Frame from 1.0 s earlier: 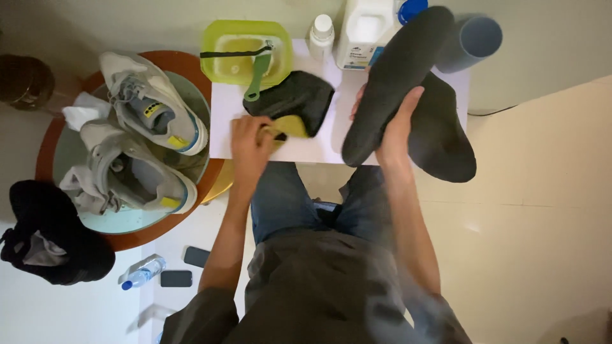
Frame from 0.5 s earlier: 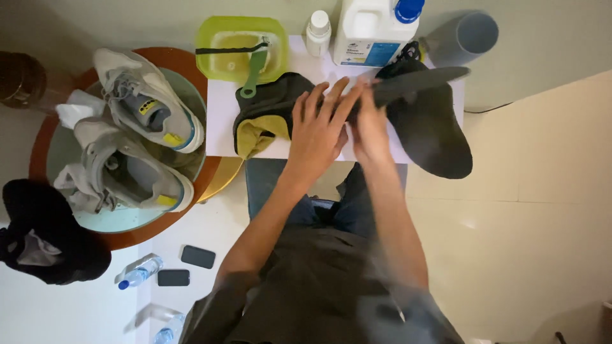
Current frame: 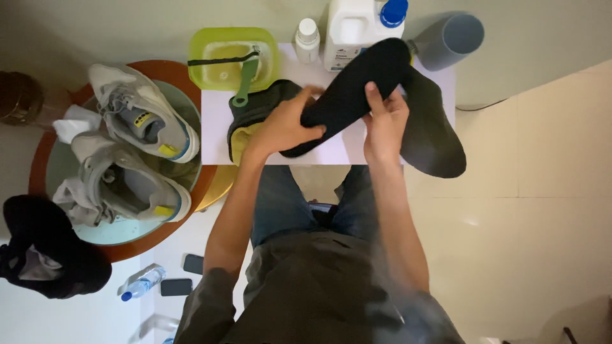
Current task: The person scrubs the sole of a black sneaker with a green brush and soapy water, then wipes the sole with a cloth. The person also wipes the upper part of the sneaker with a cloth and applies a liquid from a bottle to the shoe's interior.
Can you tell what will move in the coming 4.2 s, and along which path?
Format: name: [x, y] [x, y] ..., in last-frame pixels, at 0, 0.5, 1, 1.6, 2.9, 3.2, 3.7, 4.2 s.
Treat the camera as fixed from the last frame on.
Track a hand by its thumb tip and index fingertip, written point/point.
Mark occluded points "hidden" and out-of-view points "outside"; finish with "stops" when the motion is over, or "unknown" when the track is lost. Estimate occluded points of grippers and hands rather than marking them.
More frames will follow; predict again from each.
black insole: [348, 96] [391, 71] [376, 36] [396, 71] [422, 108] [409, 104] [405, 102] [413, 102]
black sneaker: [430, 122] [432, 128] [429, 127] [450, 126] [433, 123] [427, 118] stops
left hand: [328, 133]/[326, 88] [373, 99]/[387, 43] [384, 71]/[395, 50] [398, 111]/[433, 80] [406, 122]/[455, 79] [392, 93]/[407, 69] [393, 80]/[394, 83] [396, 112]/[407, 65]
right hand: [368, 83]/[374, 72] [441, 107]/[423, 90] [435, 115]/[411, 107] [455, 116]/[441, 100] [401, 144]/[445, 97] [399, 144]/[442, 97] [399, 142]/[442, 95] [402, 142]/[455, 97]

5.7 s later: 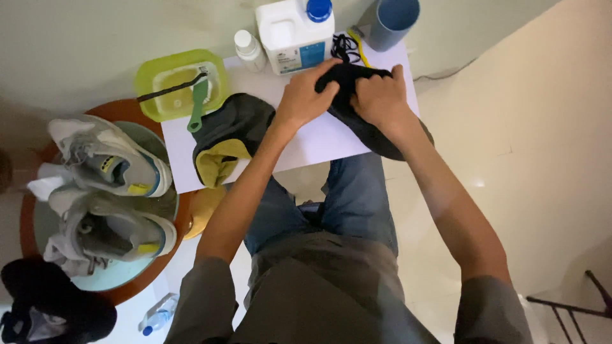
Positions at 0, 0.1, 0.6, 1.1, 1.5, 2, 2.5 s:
black sneaker: [375, 113] [376, 112] [390, 110] [383, 106] [377, 107] [372, 104] [384, 98]
black shoelace bundle: [344, 48] [344, 48] [344, 48] [340, 49] [337, 54] [375, 29] hidden
left hand: [333, 82]/[342, 61] [340, 82]/[343, 60] [336, 81]/[336, 61] [333, 98]/[329, 79] [348, 120]/[329, 78] [336, 104]/[321, 68] [337, 89]/[322, 67]
right hand: [355, 94]/[367, 101] [357, 95]/[367, 105] [373, 98]/[355, 97] [339, 62]/[355, 64] [336, 68]/[339, 61] [381, 19]/[390, 32] [352, 90]/[366, 55]

